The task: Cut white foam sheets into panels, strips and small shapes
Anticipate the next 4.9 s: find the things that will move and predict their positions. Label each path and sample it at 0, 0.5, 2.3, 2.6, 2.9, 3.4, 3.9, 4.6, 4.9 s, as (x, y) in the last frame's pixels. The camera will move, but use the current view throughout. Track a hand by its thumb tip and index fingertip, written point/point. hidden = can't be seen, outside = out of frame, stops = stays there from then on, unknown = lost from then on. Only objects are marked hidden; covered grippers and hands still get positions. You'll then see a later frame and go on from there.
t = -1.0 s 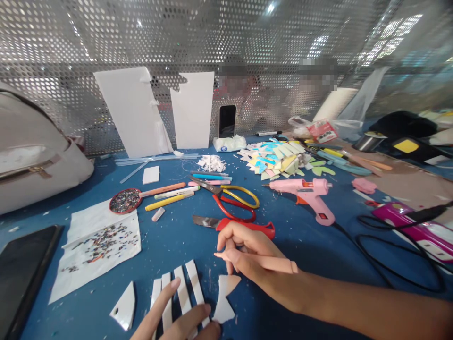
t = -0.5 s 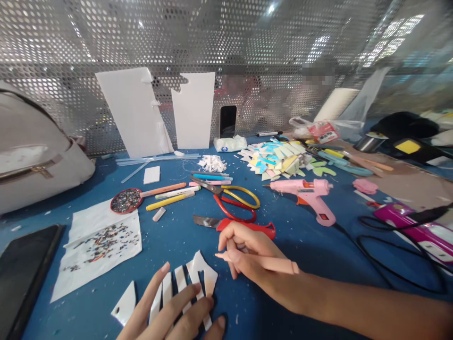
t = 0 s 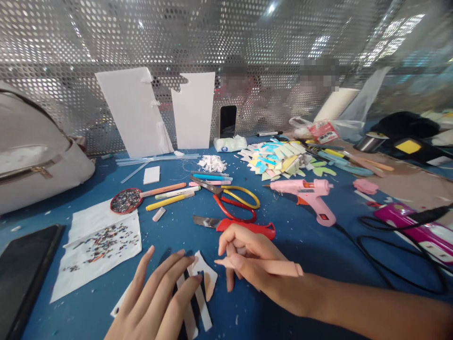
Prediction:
peach marker pen: (260, 266) (263, 263) (255, 264) (254, 264) (251, 265) (251, 266) (257, 263) (280, 265) (285, 263)
foam fish-tail piece: (204, 274) (212, 279) (215, 278) (215, 278) (215, 279) (215, 279) (219, 284) (223, 287) (225, 292)
left hand: outside/(201, 276) (200, 325)/(204, 280) (198, 318)/(210, 279) unknown
right hand: (226, 255)/(223, 259) (229, 246)/(225, 253) (217, 263)/(239, 269) (217, 263)/(237, 269) (217, 263)/(235, 270) (218, 262)/(236, 271) (225, 251)/(238, 265) (249, 243)/(253, 265) (254, 239)/(257, 261)

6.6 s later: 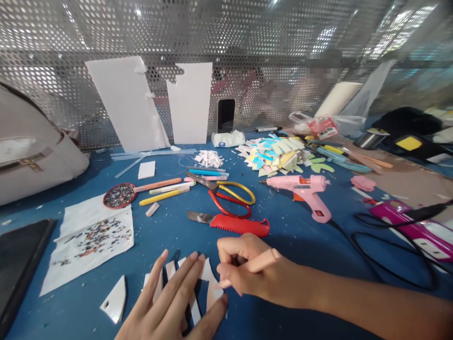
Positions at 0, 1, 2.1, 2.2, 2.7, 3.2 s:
peach marker pen: (250, 267) (247, 263) stops
right hand: (215, 271)/(236, 274) (211, 269)/(232, 273) (211, 263)/(232, 270) (211, 262)/(232, 269) (212, 259)/(234, 269) (213, 264)/(235, 275)

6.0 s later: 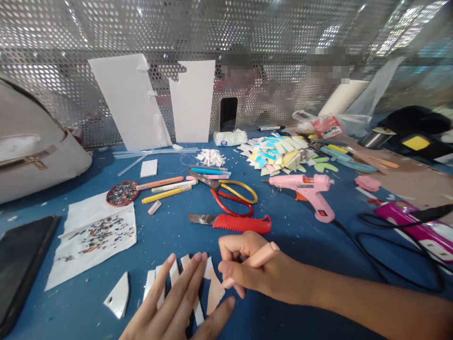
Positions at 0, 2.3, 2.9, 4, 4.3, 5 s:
peach marker pen: (250, 263) (250, 262) (250, 262) (249, 257) (251, 258) (274, 249)
right hand: (215, 278)/(237, 277) (214, 269)/(235, 273) (213, 278)/(232, 276) (215, 256)/(236, 268) (217, 254)/(237, 267) (244, 227)/(247, 251)

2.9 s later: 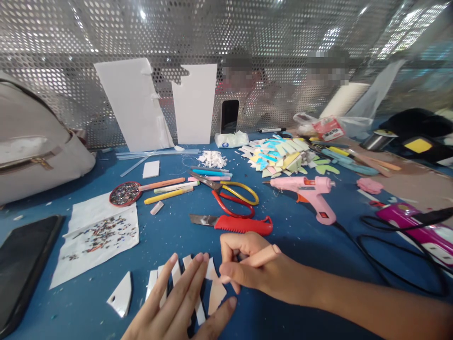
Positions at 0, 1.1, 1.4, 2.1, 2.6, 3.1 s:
peach marker pen: (251, 263) (250, 258) (252, 259) (275, 250) (283, 247) (284, 248)
foam fish-tail piece: (215, 283) (215, 283) (215, 283) (219, 291) (223, 305) (226, 308)
left hand: (204, 322)/(234, 297) (205, 325)/(236, 298) (205, 323)/(237, 299) (216, 328)/(216, 264) (222, 298)/(227, 249) (218, 306)/(232, 252)
right hand: (215, 278)/(234, 277) (217, 256)/(237, 269) (219, 255)/(238, 268) (245, 228)/(248, 252) (255, 219)/(253, 244) (256, 221)/(256, 246)

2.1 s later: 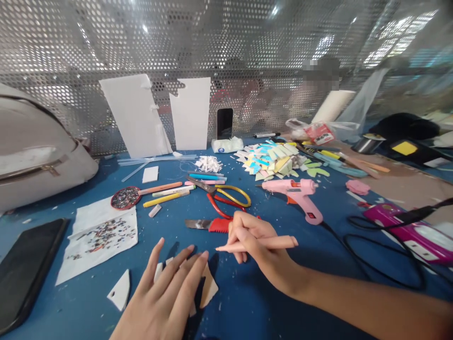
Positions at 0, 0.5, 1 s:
foam fish-tail piece: (209, 283) (210, 293) (213, 296)
left hand: (207, 319)/(207, 260) (212, 290)/(216, 245) (209, 299)/(221, 248)
right hand: (231, 225)/(235, 248) (239, 217)/(239, 240) (240, 219)/(241, 241)

